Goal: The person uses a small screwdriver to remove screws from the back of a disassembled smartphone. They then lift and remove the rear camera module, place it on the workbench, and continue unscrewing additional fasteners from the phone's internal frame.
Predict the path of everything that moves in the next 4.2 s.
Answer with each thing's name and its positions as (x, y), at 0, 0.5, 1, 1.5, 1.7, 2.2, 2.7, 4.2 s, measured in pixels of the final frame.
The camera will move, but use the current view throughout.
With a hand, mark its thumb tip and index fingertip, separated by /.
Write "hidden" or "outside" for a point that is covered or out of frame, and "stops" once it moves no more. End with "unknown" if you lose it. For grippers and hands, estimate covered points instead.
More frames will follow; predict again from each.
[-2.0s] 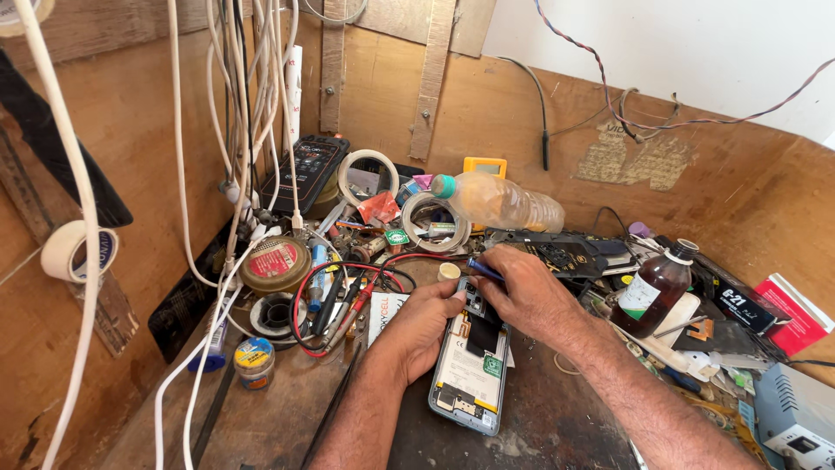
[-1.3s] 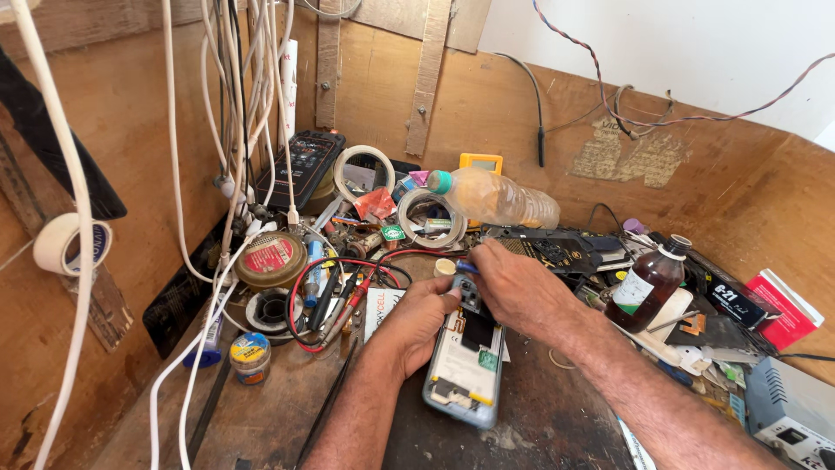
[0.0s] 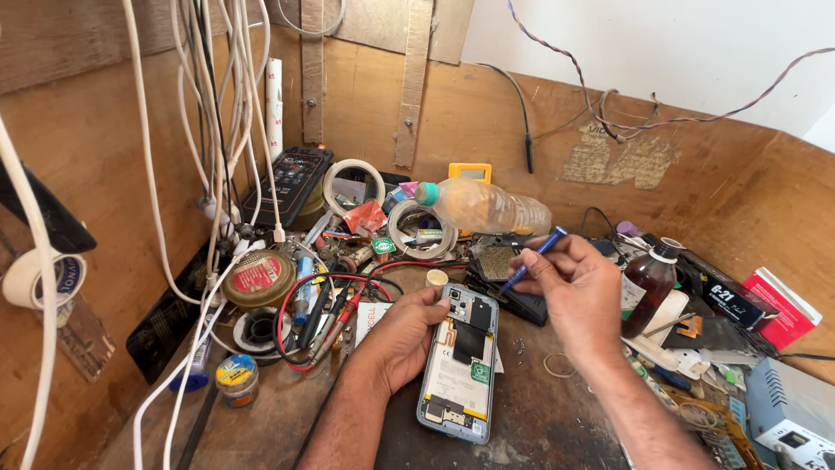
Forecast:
small blue screwdriver: (532, 260) (501, 258) (496, 259) (490, 261) stops
right hand: (530, 254)/(529, 244) (499, 257)/(522, 223) (487, 262)/(515, 224) (479, 273)/(504, 224) (473, 274)/(504, 223) (477, 278)/(503, 224) (470, 273)/(503, 218) (477, 253)/(495, 213)

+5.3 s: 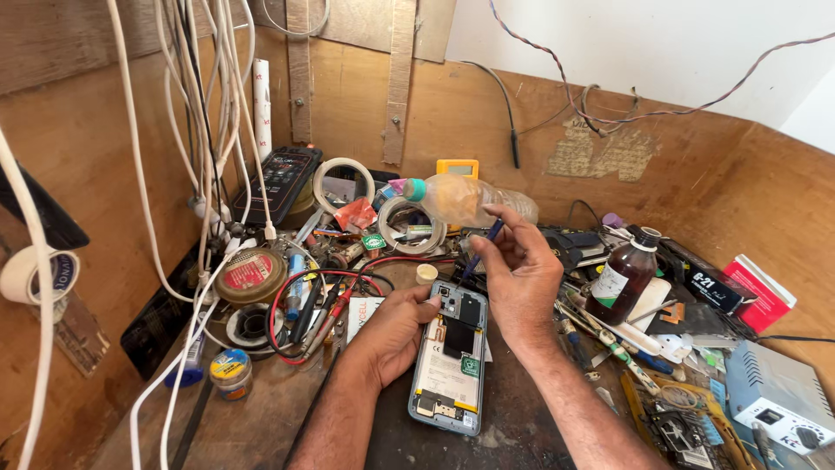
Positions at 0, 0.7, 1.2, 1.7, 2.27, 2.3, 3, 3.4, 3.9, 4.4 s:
small blue screwdriver: (481, 247) (482, 248) (486, 278) (479, 277) (474, 278) (474, 278) (477, 277) (466, 274) (476, 276) (482, 268)
right hand: (474, 243)/(487, 205) (479, 257)/(498, 203) (467, 288)/(473, 283) (463, 287)/(472, 281) (461, 286)/(471, 281) (461, 286)/(472, 281) (461, 285)/(472, 284) (462, 285)/(468, 280) (464, 284)/(475, 281) (469, 278)/(479, 276)

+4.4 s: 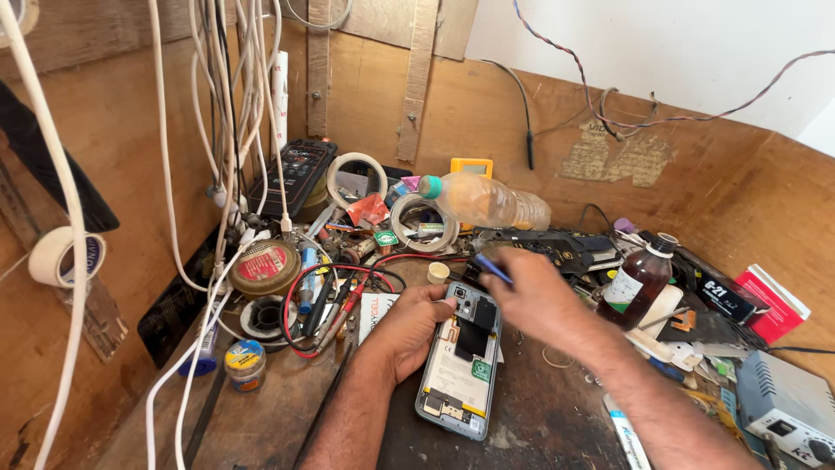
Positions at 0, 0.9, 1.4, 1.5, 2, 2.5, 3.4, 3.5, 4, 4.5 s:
small blue screwdriver: (497, 272) (543, 310) (546, 276) (546, 268) (538, 263) (527, 268) (521, 269) (522, 267) (508, 261) (503, 261)
left hand: (457, 301)/(469, 294) (449, 285)/(464, 292) (451, 284)/(467, 290) (446, 284)/(466, 291) (446, 279)/(459, 289) (439, 280)/(460, 289) (442, 280)/(465, 288) (444, 277)/(468, 288) (440, 275)/(463, 285) (437, 275)/(463, 283)
right hand: (484, 281)/(494, 279) (529, 317)/(537, 315) (551, 259)/(544, 262) (555, 251)/(549, 249) (542, 257)/(564, 231) (530, 262)/(551, 233) (522, 263)/(542, 234) (523, 262)/(544, 232) (510, 256)/(529, 225) (498, 257)/(518, 223)

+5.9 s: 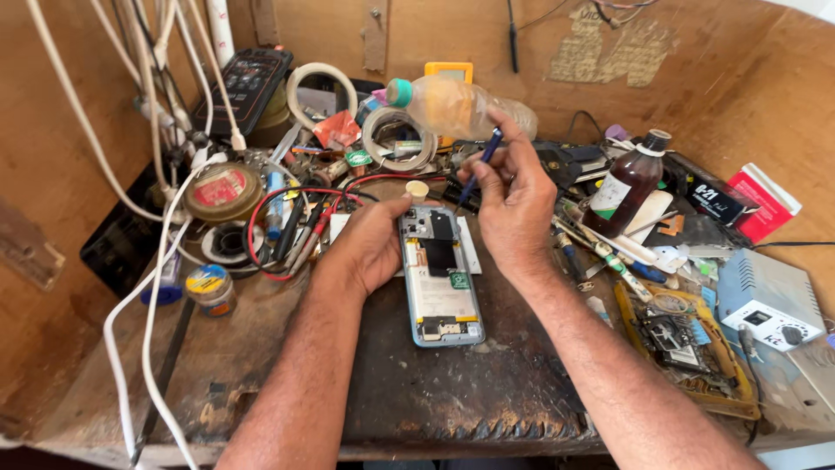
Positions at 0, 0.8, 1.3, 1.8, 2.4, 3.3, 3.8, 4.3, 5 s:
opened smartphone with exposed battery: (440, 277) (433, 281) (429, 287) (425, 293) (422, 298) (421, 300) stops
small blue screwdriver: (480, 166) (466, 165) (464, 176) (458, 176) (490, 177) (446, 217) (439, 209) (496, 234) (508, 199)
left hand: (410, 197)/(438, 205) (404, 195)/(429, 204) (400, 202)/(428, 212) (397, 206)/(421, 216) (397, 211)/(421, 217) (397, 213)/(424, 219) (400, 214)/(423, 218) (398, 216)/(420, 219) (391, 207)/(415, 220)
right hand: (475, 167)/(491, 116) (456, 163)/(472, 110) (460, 167)/(477, 117) (451, 182)/(469, 124) (467, 182)/(474, 153) (443, 227)/(454, 215) (451, 228)/(456, 218) (479, 243)/(491, 243) (502, 213)/(491, 208)

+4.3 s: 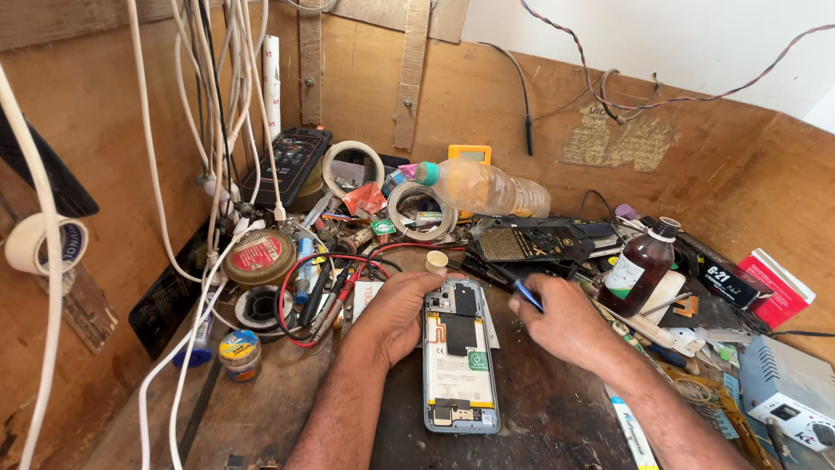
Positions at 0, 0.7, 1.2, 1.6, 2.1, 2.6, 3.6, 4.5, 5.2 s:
small blue screwdriver: (530, 296) (540, 265) (508, 247) (692, 238) (516, 252) (495, 256) (483, 257) stops
left hand: (443, 276)/(462, 280) (437, 268)/(458, 281) (438, 275)/(459, 284) (438, 274)/(459, 283) (439, 275)/(459, 282) (437, 276)/(460, 283) (429, 270)/(457, 284) stops
right hand: (514, 304)/(524, 304) (535, 278)/(525, 273) (512, 239)/(513, 231) (698, 234)/(706, 224) (516, 246)/(544, 220) (496, 251)/(519, 220) (477, 262)/(496, 215) (470, 265)/(500, 212) (469, 269)/(500, 216)

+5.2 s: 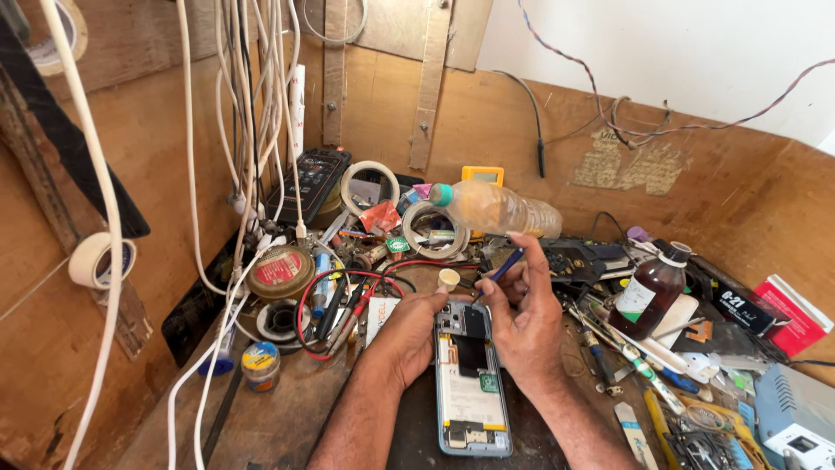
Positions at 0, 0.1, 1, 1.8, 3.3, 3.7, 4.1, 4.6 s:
opened smartphone with exposed battery: (471, 377) (471, 378) (469, 378) (469, 379) (462, 344) (464, 348) (467, 352) (470, 365)
small blue screwdriver: (498, 273) (499, 272) (499, 270) (502, 268) (538, 394) (542, 378) (545, 371) (536, 274)
left hand: (446, 286)/(471, 299) (446, 286)/(473, 297) (445, 287)/(472, 300) (447, 288)/(473, 301) (416, 261)/(453, 258) (418, 260)/(455, 259) (427, 264)/(465, 265) (435, 274)/(466, 282)
right hand: (484, 285)/(514, 234) (481, 282)/(513, 232) (491, 273)/(515, 227) (498, 266)/(520, 216) (516, 359)/(518, 378) (520, 348)/(520, 362) (539, 338)/(523, 333) (539, 267)/(553, 249)

